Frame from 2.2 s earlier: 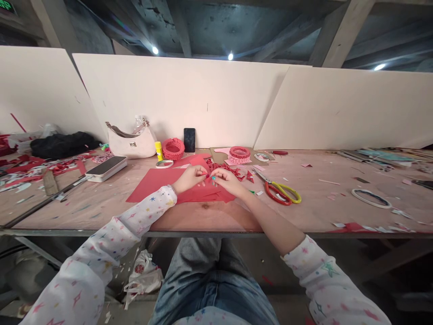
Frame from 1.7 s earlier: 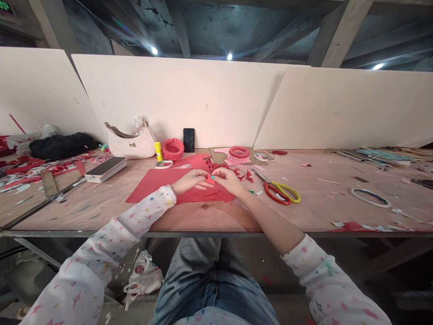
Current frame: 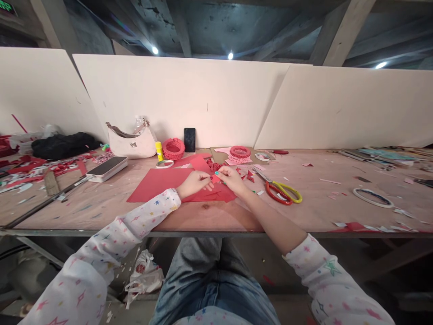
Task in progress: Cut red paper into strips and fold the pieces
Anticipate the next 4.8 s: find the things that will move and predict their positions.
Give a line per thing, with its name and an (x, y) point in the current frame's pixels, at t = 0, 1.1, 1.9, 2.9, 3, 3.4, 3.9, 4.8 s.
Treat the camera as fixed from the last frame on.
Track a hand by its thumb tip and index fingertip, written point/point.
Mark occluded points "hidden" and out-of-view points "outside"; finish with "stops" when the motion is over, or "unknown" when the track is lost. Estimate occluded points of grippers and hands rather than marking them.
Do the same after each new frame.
right hand: (216, 173)/(219, 176) (215, 182)/(215, 183) (215, 179)/(214, 181) (214, 179)/(216, 183) (213, 180)/(215, 185) (214, 182)/(210, 179) (217, 180)/(210, 176) (215, 179)/(213, 178)

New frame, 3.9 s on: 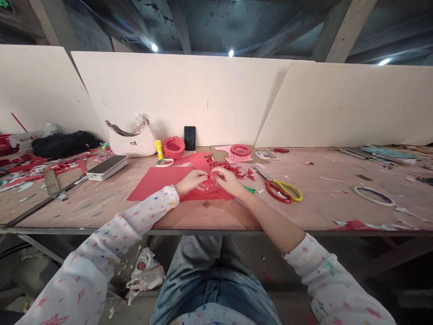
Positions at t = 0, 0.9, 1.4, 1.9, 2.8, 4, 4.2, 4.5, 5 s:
small folded red paper piece: (212, 177) (212, 180) (211, 181) (210, 182) (210, 185) (211, 184) (212, 184) (213, 186) (214, 182)
left hand: (211, 178)/(212, 181) (213, 176)/(211, 181) (211, 176)/(210, 181) (210, 180)/(208, 184) stops

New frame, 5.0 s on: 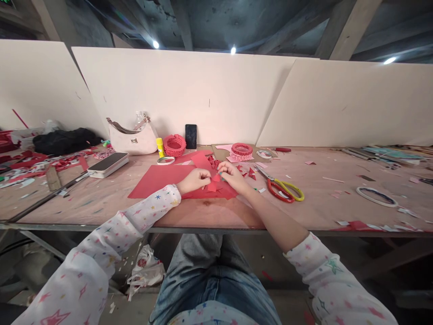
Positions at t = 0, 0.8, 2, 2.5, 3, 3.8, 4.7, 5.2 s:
small folded red paper piece: (215, 181) (209, 176) (212, 173) (212, 173) (213, 171) (215, 175) (212, 179) (213, 175)
left hand: (209, 181)/(207, 184) (208, 173)/(209, 178) (212, 179)/(215, 182) (211, 179)/(212, 182) (211, 179)/(213, 182) (211, 178)/(210, 180) (212, 174)/(207, 182) (210, 172)/(206, 178)
right hand: (221, 175)/(219, 171) (216, 179)/(212, 176) (215, 171)/(218, 173) (214, 172)/(217, 172) (214, 175)/(215, 171) (220, 177)/(214, 171) (215, 177)/(215, 184) (219, 173)/(216, 176)

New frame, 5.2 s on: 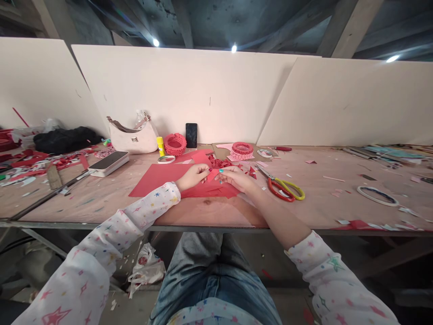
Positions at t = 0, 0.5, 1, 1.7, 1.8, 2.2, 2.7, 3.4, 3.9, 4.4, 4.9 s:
left hand: (211, 171)/(206, 177) (211, 172)/(206, 179) (211, 172)/(207, 178) (210, 173)/(209, 178) (210, 173)/(208, 177) (211, 173)/(208, 178) (213, 176)/(211, 180) (216, 181)/(211, 186) (216, 178)/(215, 184) (216, 178)/(216, 182) (216, 176)/(213, 181)

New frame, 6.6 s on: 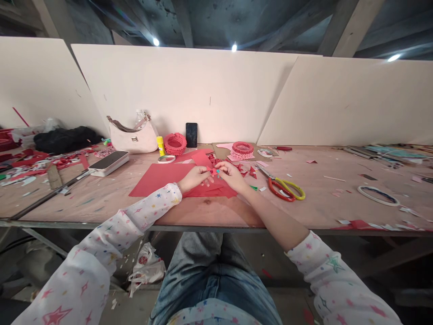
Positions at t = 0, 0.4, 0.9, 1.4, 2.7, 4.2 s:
left hand: (214, 172)/(213, 178) (214, 171)/(215, 177) (211, 170)/(211, 174) (209, 170)/(210, 176) (213, 179)/(215, 183) (208, 187)/(207, 179)
right hand: (218, 171)/(216, 168) (217, 171)/(217, 173) (218, 172)/(213, 171) (217, 175)/(211, 175) (215, 173)/(214, 173) (224, 173)/(221, 165)

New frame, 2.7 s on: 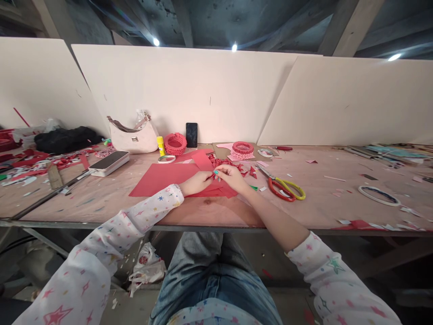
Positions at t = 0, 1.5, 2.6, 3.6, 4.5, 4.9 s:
wide red paper strip: (208, 191) (209, 188) (199, 191) stops
left hand: (214, 179)/(215, 183) (208, 187)/(207, 179) (212, 173)/(209, 180) (216, 176)/(213, 182) (217, 177)/(212, 183) (213, 175)/(209, 180)
right hand: (216, 173)/(214, 173) (224, 173)/(221, 165) (215, 178)/(212, 171) (217, 173)/(217, 172) stops

